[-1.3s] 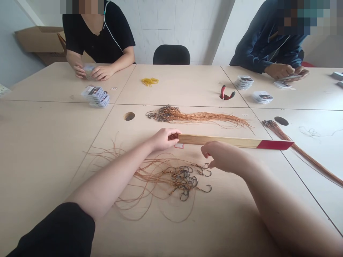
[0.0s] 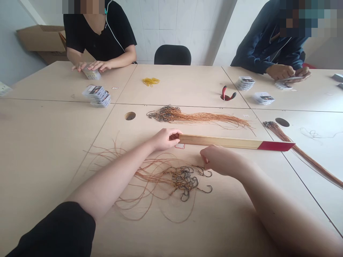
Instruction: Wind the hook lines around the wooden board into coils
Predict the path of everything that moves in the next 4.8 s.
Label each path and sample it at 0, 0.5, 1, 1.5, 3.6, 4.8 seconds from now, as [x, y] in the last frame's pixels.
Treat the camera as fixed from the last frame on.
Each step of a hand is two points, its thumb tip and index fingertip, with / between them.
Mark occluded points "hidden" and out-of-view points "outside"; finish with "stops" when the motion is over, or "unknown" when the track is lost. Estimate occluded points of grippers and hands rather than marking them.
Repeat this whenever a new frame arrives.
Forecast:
wooden board with red tip: [234, 143] [234, 142] [245, 142] [226, 143] [233, 142] [232, 142]
single orange hook line: hidden [198, 160] [198, 159] [199, 146] [243, 120] [258, 156]
right hand: [211, 165]/[208, 165] [213, 162]/[210, 165] [215, 155]/[205, 150] [228, 136]/[230, 128] [277, 128]/[266, 122] [180, 150]/[182, 150]

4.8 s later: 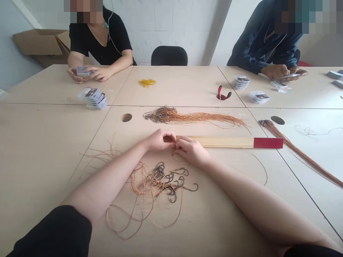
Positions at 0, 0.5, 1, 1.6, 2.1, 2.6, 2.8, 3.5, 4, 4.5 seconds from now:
left hand: [177, 146]/[176, 144] [177, 148]/[177, 148] [176, 150]/[177, 149] [177, 148]/[176, 147] [178, 146]/[175, 146] [178, 141]/[176, 142] [179, 140]/[177, 141] [177, 140]/[177, 139] [177, 138]/[178, 135] [177, 139]/[178, 138]
right hand: [175, 151]/[178, 151] [175, 153]/[180, 150] [176, 151]/[174, 146] [178, 150]/[173, 144] [177, 149]/[174, 144] [179, 148]/[172, 143] [179, 147]/[172, 143] [178, 147]/[173, 147] stops

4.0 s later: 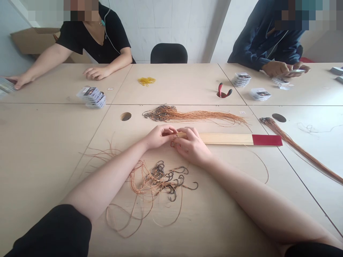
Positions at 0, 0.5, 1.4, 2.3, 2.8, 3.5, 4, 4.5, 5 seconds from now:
single orange hook line: [253, 151] [253, 151] [253, 151] [253, 152] [253, 152] [215, 180] [204, 179] [201, 178] [201, 173]
right hand: [177, 145]/[175, 145] [177, 146]/[174, 147] [181, 143]/[175, 143] [183, 140]/[178, 139] [184, 146]/[185, 149] [232, 131]/[216, 127] [190, 139]/[178, 136] [183, 142]/[186, 135] [182, 144]/[187, 138]

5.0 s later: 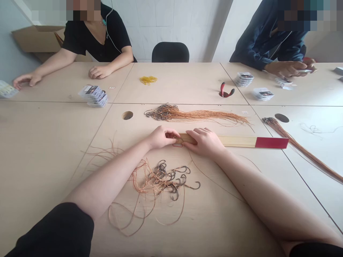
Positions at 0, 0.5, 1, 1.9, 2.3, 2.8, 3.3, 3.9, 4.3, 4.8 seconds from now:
single orange hook line: [203, 173] [203, 164] [204, 163] [209, 166] [210, 166] [210, 166] [210, 165] [245, 157] stops
right hand: [184, 143]/[189, 137] [187, 138]/[191, 138] [188, 138]/[190, 136] [187, 138]/[186, 129] [187, 138]/[187, 129] [187, 138]/[186, 130] [187, 140]/[179, 137] [186, 136]/[189, 135] [187, 136]/[190, 137] [187, 135]/[191, 137]

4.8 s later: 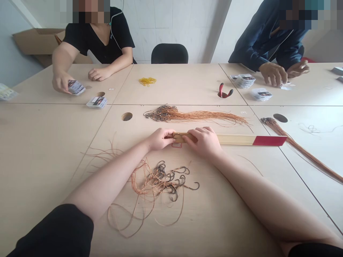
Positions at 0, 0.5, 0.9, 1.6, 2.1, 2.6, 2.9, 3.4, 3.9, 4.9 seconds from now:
single orange hook line: [244, 158] [244, 157] [243, 157] [244, 157] [243, 157] [243, 157] [243, 157] [243, 157] [244, 158] [182, 133]
left hand: [177, 141]/[179, 140] [173, 134]/[180, 133] [172, 134]/[180, 133] [172, 134]/[182, 132] [174, 137]/[181, 134] [176, 141]/[178, 140] [176, 141]/[178, 140] [177, 141]/[179, 140] [176, 142]/[178, 141] [175, 138]/[174, 139]
right hand: [186, 136]/[190, 138] [186, 138]/[193, 139] [187, 138]/[193, 139] [187, 138]/[193, 138] [186, 138]/[193, 138] [186, 136]/[189, 135] [187, 136]/[185, 133] [191, 138]/[182, 138] [195, 139]/[184, 141] [192, 140]/[181, 134]

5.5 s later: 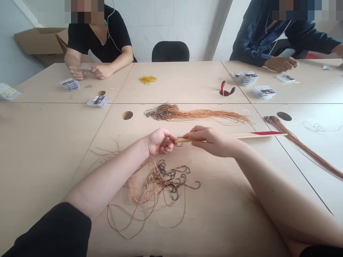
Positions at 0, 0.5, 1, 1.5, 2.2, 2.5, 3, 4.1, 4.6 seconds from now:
single orange hook line: [183, 138] [183, 138] [181, 129] stops
left hand: [176, 139]/[176, 144] [177, 138]/[176, 143] [174, 132]/[173, 132] [175, 134]/[175, 132] [176, 134]/[175, 133] [176, 134]/[174, 134] [174, 130]/[174, 133] [175, 140]/[179, 135] [175, 142]/[181, 136]
right hand: [194, 142]/[183, 139] [195, 141]/[183, 139] [191, 136]/[182, 129] [189, 137]/[181, 129] [190, 137]/[181, 129] [190, 137]/[181, 129] [191, 137]/[181, 129] [192, 137]/[183, 129] [193, 138]/[183, 129]

